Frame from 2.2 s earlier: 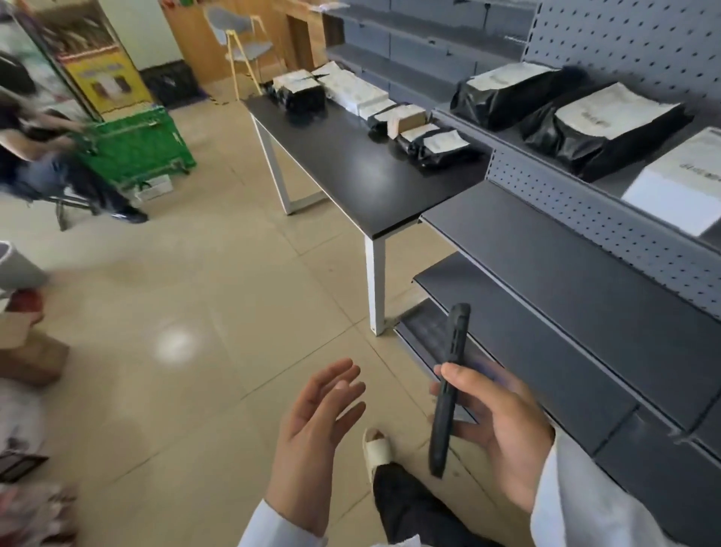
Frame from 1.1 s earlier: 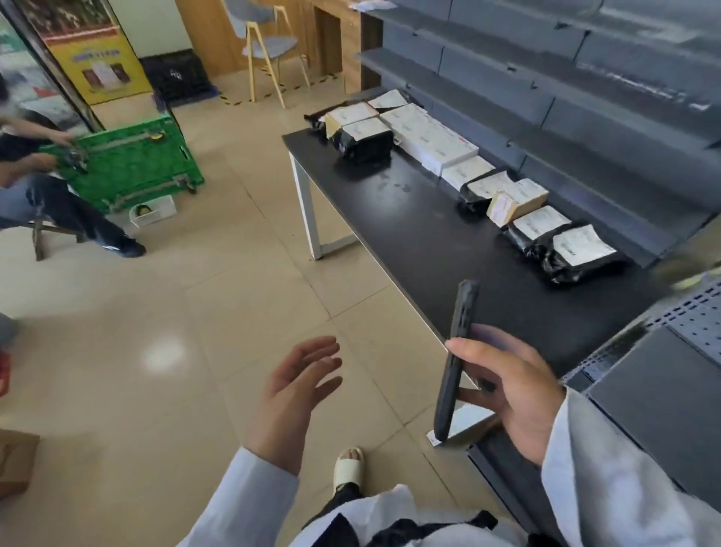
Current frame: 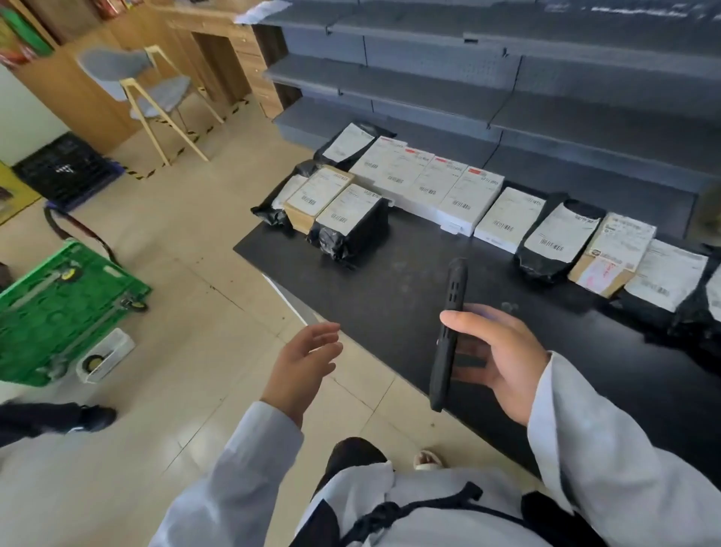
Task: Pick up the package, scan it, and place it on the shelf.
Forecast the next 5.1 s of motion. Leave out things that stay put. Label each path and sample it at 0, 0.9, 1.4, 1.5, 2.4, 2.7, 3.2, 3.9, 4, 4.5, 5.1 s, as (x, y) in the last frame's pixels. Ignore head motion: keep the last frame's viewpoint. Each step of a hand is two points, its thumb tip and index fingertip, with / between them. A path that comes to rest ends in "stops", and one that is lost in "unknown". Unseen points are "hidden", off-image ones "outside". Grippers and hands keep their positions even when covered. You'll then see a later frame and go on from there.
black handheld scanner: (448, 335) (395, 275) (418, 291) (427, 295) (434, 329) (428, 330) (434, 332) (476, 350) (473, 360) (469, 452) outside
boxy black plastic-wrapped package: (351, 222) (348, 209) (371, 226) (388, 236) (465, 313) (465, 313) (465, 313) (465, 324) (469, 328) (487, 347) (647, 510)
left hand: (336, 349)/(342, 332) (358, 234)/(348, 205) (368, 252)/(374, 213) (378, 265)/(392, 221) (392, 325)/(401, 274) (387, 318)/(389, 280) (398, 318)/(405, 283) (431, 340)/(492, 309) (432, 344)/(497, 317) (464, 369)/(517, 340) (604, 530)/(700, 492)
right hand: (440, 316)/(441, 317) (404, 256)/(393, 270) (434, 271)/(420, 281) (443, 273)/(430, 283) (455, 298)/(415, 324) (448, 299)/(408, 326) (456, 300)/(411, 334) (514, 328)/(470, 340) (513, 339)/(473, 352) (491, 439)/(484, 450) outside

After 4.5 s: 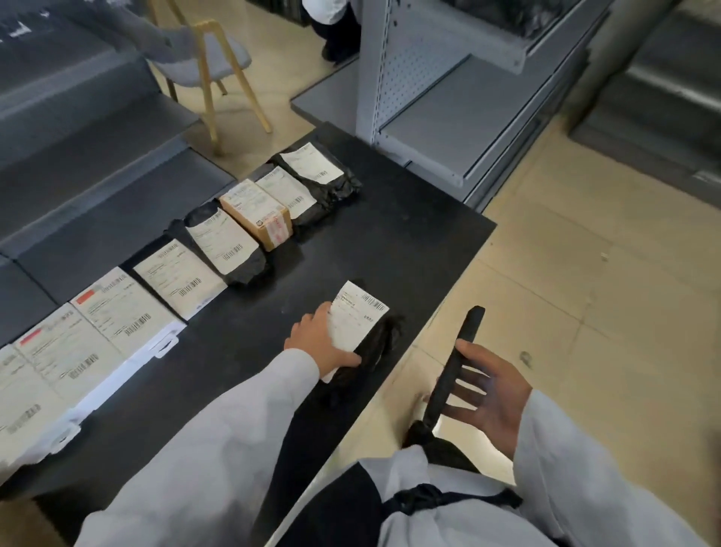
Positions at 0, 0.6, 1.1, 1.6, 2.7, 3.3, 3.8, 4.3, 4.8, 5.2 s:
black handheld scanner: (453, 368) (519, 287) (681, 237) outside outside outside outside outside outside outside
boxy black plastic-wrapped package: (356, 333) (495, 267) (654, 205) (719, 124) outside outside outside outside outside outside
left hand: (362, 360)/(334, 306) (499, 289)/(468, 234) (612, 213)/(606, 187) (691, 126)/(688, 111) outside outside outside outside outside outside
right hand: (449, 346)/(443, 356) (512, 275)/(516, 266) (691, 225)/(667, 215) outside outside outside outside outside outside outside

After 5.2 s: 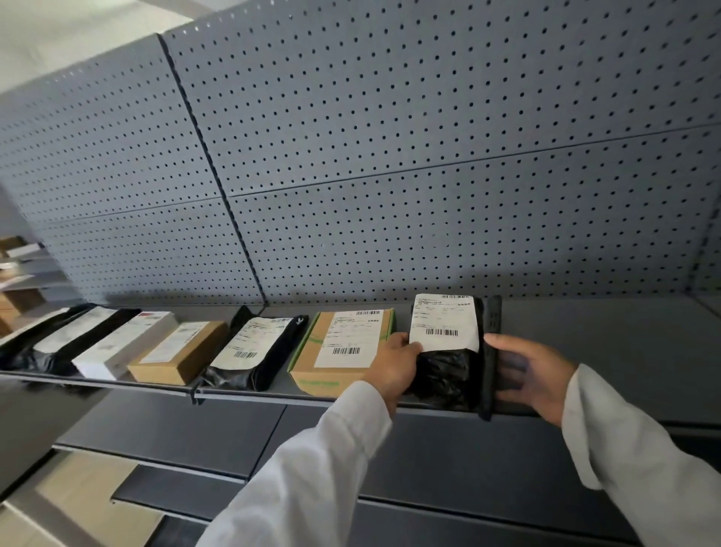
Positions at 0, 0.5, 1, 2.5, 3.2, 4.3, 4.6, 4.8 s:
black handheld scanner: (490, 358) (516, 394) (304, 535) outside outside outside outside outside
left hand: (417, 345)/(425, 342) (396, 380)/(394, 355) outside/(259, 533) outside outside outside outside outside
right hand: (483, 340)/(477, 340) (508, 389)/(501, 372) outside/(292, 505) outside outside outside outside outside

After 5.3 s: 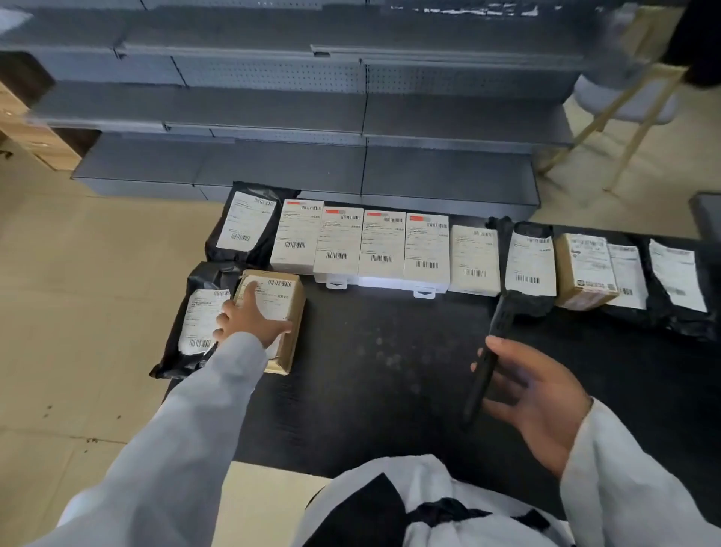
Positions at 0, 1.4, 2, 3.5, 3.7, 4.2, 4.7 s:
black handheld scanner: (490, 359) outside (588, 453) (572, 494) (570, 504) (627, 507) outside
brown cardboard box with white label: (268, 319) (548, 420) (546, 412) (531, 432) (527, 434) (564, 437) outside
left hand: (292, 325)/(251, 284) (554, 464)/(550, 375) (520, 429)/(521, 360) (510, 434)/(483, 404) (506, 436)/(497, 395) (544, 434)/(546, 412) outside
right hand: (484, 339)/(480, 342) outside (606, 415)/(549, 437) (606, 465)/(574, 473) (583, 469)/(571, 480) (647, 484)/(620, 478) outside

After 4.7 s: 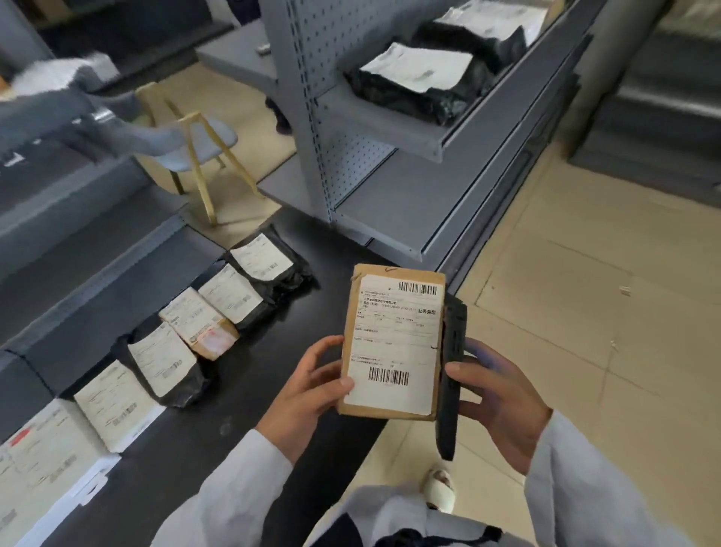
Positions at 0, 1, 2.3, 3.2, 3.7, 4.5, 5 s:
black handheld scanner: (451, 378) outside outside outside outside outside outside
brown cardboard box with white label: (393, 342) outside outside outside outside outside outside
left hand: (354, 385)/(345, 341) (694, 180)/(673, 179) outside/(698, 26) outside outside outside outside
right hand: (450, 374)/(435, 340) outside outside outside outside outside outside

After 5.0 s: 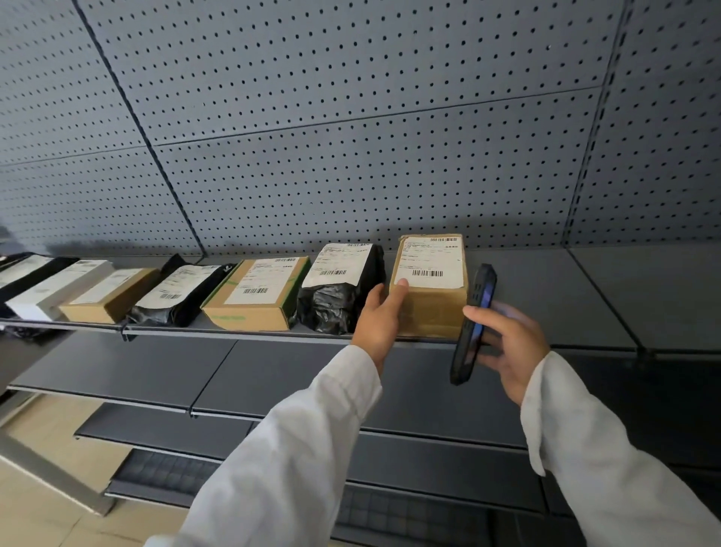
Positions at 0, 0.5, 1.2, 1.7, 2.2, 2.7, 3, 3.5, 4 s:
black handheld scanner: (473, 325) (356, 424) (24, 440) outside outside outside outside outside outside
brown cardboard box with white label: (429, 284) (405, 285) hidden hidden hidden hidden hidden hidden hidden
left hand: (408, 277)/(389, 281) (294, 435)/(308, 422) outside outside outside outside outside outside outside
right hand: (464, 308)/(462, 300) (346, 417)/(348, 393) (6, 433)/(28, 422) outside outside outside outside outside outside

